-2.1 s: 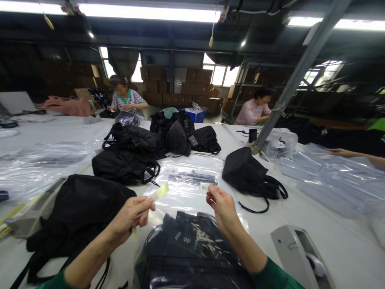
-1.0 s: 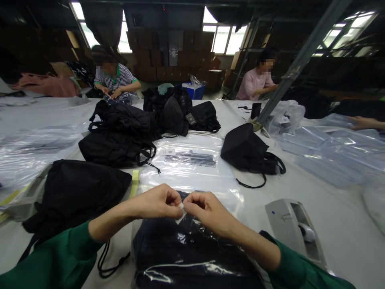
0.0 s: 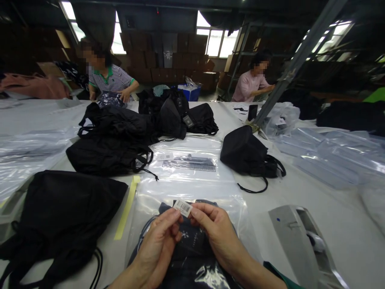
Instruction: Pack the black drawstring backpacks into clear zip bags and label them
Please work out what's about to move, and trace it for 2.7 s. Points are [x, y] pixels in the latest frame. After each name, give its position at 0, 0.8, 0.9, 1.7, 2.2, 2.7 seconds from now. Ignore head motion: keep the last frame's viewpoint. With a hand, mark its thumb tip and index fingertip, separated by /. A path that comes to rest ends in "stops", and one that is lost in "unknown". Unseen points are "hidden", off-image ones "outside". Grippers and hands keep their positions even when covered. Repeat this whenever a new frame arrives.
small white barcode label: [183, 208] [188, 239] [187, 235] [190, 219] [203, 218] [195, 230]
left hand: [179, 210]/[179, 210] [187, 244]/[188, 242] [186, 234]/[189, 236] [186, 217]/[184, 223] [181, 272]/[196, 248] [183, 273]/[196, 247]
right hand: [189, 207]/[186, 213] [188, 226]/[192, 232] [188, 222]/[192, 230] [196, 211]/[199, 219] [206, 212]/[214, 225] [198, 222]/[206, 237]

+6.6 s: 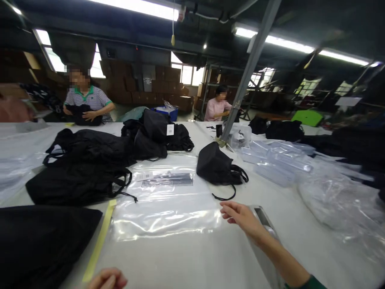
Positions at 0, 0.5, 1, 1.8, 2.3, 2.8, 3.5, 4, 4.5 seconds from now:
black drawstring backpack: [215, 165] [215, 165] [215, 165] [215, 165] [214, 164] [225, 149] outside outside outside
right hand: [222, 206]/[219, 205] [191, 231]/[186, 212] unknown

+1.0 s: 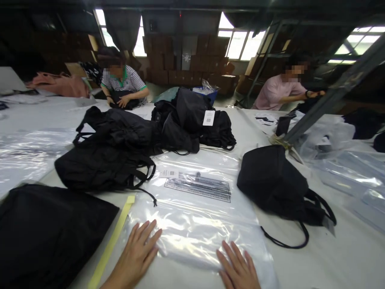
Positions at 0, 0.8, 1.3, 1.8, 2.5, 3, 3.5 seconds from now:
black drawstring backpack: [274, 181] [274, 181] [274, 183] [322, 171] outside outside outside
left hand: [153, 245]/[163, 230] outside/[174, 278] unknown

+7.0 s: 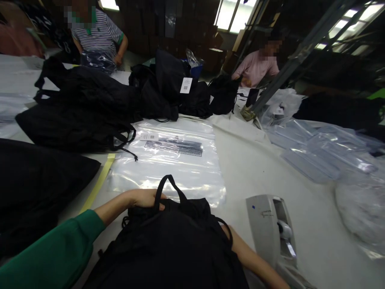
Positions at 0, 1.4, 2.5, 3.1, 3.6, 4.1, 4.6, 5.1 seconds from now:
black drawstring backpack: [171, 250] outside outside outside outside outside [162, 276] [162, 276]
left hand: [165, 210]/[165, 211] [161, 250]/[178, 235] [168, 193]/[166, 188] [158, 228]/[160, 229] [158, 223]/[162, 224] [169, 234]/[162, 241] [166, 188]/[165, 174] [166, 164]/[165, 169]

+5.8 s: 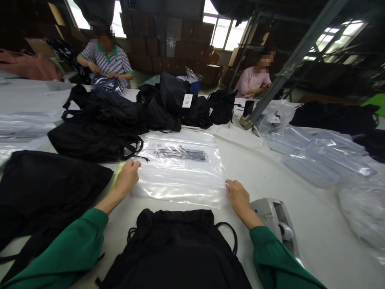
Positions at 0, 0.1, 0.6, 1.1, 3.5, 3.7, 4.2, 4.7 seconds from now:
black drawstring backpack: [177, 253] [177, 253] [177, 253] [177, 253] [173, 282] [178, 238] [182, 252] [187, 226]
clear zip bag: [179, 169] [178, 169] [177, 174] [176, 183] [173, 217] [174, 192] [180, 238] [182, 230]
left hand: [140, 170]/[143, 169] [137, 170]/[137, 170] [138, 189]/[137, 185] [138, 216]/[136, 218] unknown
right hand: [227, 185]/[224, 185] [228, 187]/[228, 187] [230, 191]/[232, 193] [216, 225]/[219, 228] outside [231, 275]/[220, 281] outside/[243, 270] [229, 274]/[222, 257]

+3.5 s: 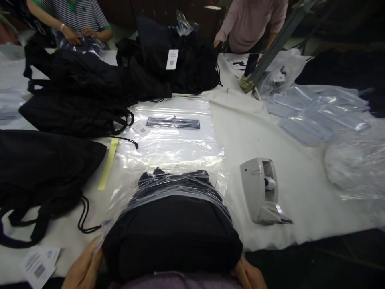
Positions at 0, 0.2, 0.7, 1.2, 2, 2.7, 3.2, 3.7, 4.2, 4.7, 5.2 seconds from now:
black drawstring backpack: [172, 225] [172, 194] [178, 204] [181, 185] [173, 190] [180, 185] stops
clear zip bag: [171, 181] [170, 159] [178, 196] [180, 190] [172, 206] [186, 200] [184, 191] [179, 267] [178, 215] [179, 203] [177, 206]
right hand: [234, 254]/[229, 269] [221, 216]/[213, 221] [233, 226]/[231, 213] [220, 216]/[215, 206] [256, 252]/[251, 239] unknown

